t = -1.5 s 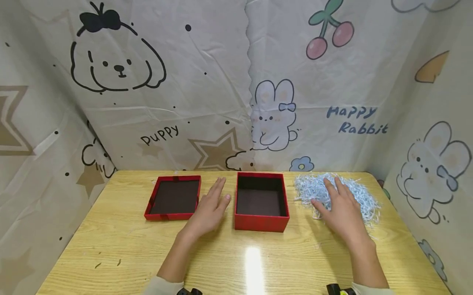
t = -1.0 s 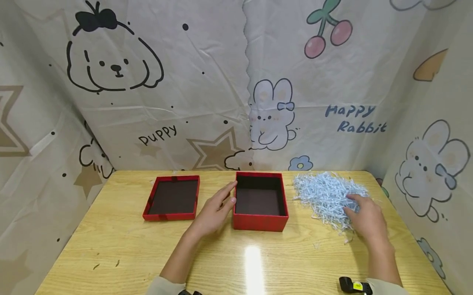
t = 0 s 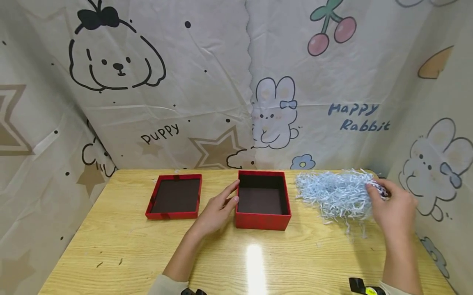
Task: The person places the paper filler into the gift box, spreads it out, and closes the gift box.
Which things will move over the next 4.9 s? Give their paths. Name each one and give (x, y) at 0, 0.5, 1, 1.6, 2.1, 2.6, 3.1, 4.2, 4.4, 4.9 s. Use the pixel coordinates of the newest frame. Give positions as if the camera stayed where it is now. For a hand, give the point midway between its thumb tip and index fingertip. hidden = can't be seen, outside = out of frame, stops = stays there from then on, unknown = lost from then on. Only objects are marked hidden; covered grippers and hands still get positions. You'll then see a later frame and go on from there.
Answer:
large clump of light blue shredded paper: (348, 195) (352, 196) (355, 195) (372, 184) (375, 177) (378, 162) (369, 144) (297, 137) (282, 143) (267, 163)
right hand: (367, 181) (375, 180) (380, 176) (394, 161) (397, 151) (406, 134) (400, 111) (316, 97) (299, 104) (278, 129)

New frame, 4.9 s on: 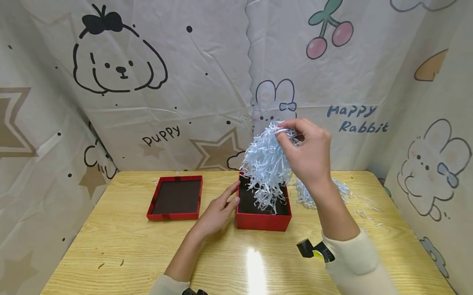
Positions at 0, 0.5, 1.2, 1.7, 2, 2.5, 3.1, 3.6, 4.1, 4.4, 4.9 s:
large clump of light blue shredded paper: (267, 164) (264, 178) (261, 191) (258, 195) (256, 196) (255, 198) (254, 198) (261, 198) stops
right hand: (278, 130) (274, 150) (267, 168) (263, 178) (261, 181) (257, 188) (256, 191) (272, 183) (307, 175) (330, 175) (331, 181)

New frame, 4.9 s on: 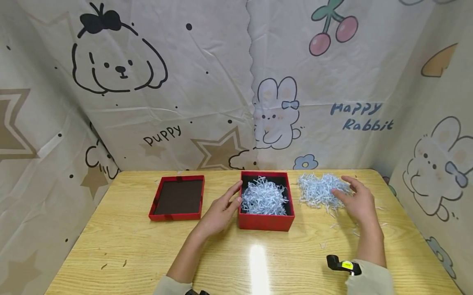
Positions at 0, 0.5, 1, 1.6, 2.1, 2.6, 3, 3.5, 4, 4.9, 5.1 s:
small clump of light blue shredded paper: (321, 190) (319, 190) (320, 191) (330, 183) (338, 178) (344, 173) (348, 170) (336, 158) (322, 143) (278, 156) (279, 161)
right hand: (335, 181) (328, 185) (335, 184) (346, 173) (355, 169) (361, 165) (369, 159) (361, 144) (351, 128) (299, 141) (295, 148)

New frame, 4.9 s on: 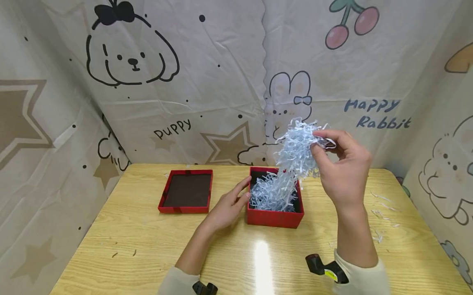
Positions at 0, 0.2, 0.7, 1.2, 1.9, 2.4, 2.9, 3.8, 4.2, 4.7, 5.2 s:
small clump of light blue shredded paper: (297, 152) (296, 157) (282, 177) (273, 182) (267, 188) (266, 190) (266, 191) (268, 191) (268, 191) (263, 191) (264, 192)
right hand: (313, 138) (308, 145) (295, 158) (282, 165) (272, 175) (269, 180) (269, 182) (284, 178) (266, 189) (262, 194) (269, 189)

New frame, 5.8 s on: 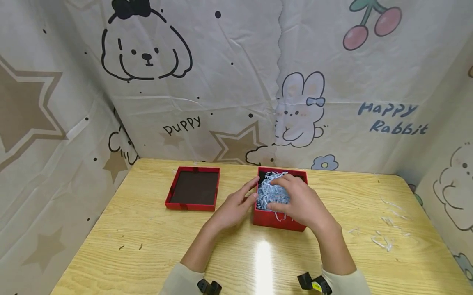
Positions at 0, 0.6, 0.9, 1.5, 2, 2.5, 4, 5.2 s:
small clump of light blue shredded paper: (272, 193) (273, 194) (275, 193) (276, 194) (273, 194) (276, 194) (282, 192) (282, 192)
right hand: (268, 194) (277, 190) (283, 183) (277, 187) (274, 190) (280, 184) (393, 217) (375, 225)

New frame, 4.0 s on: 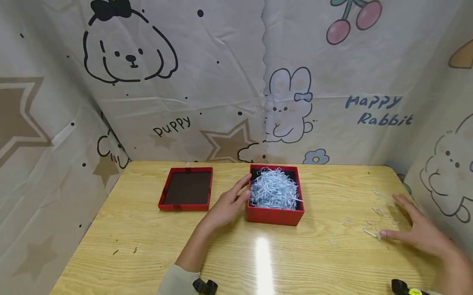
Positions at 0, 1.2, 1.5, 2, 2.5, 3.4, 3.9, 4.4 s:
few loose light blue paper strands: (379, 221) (376, 222) (375, 223) (375, 222) (388, 214) (366, 195) (349, 191) (312, 183)
right hand: (384, 208) (366, 217) (364, 221) (366, 217) (379, 208) (361, 195) (342, 190) (308, 183)

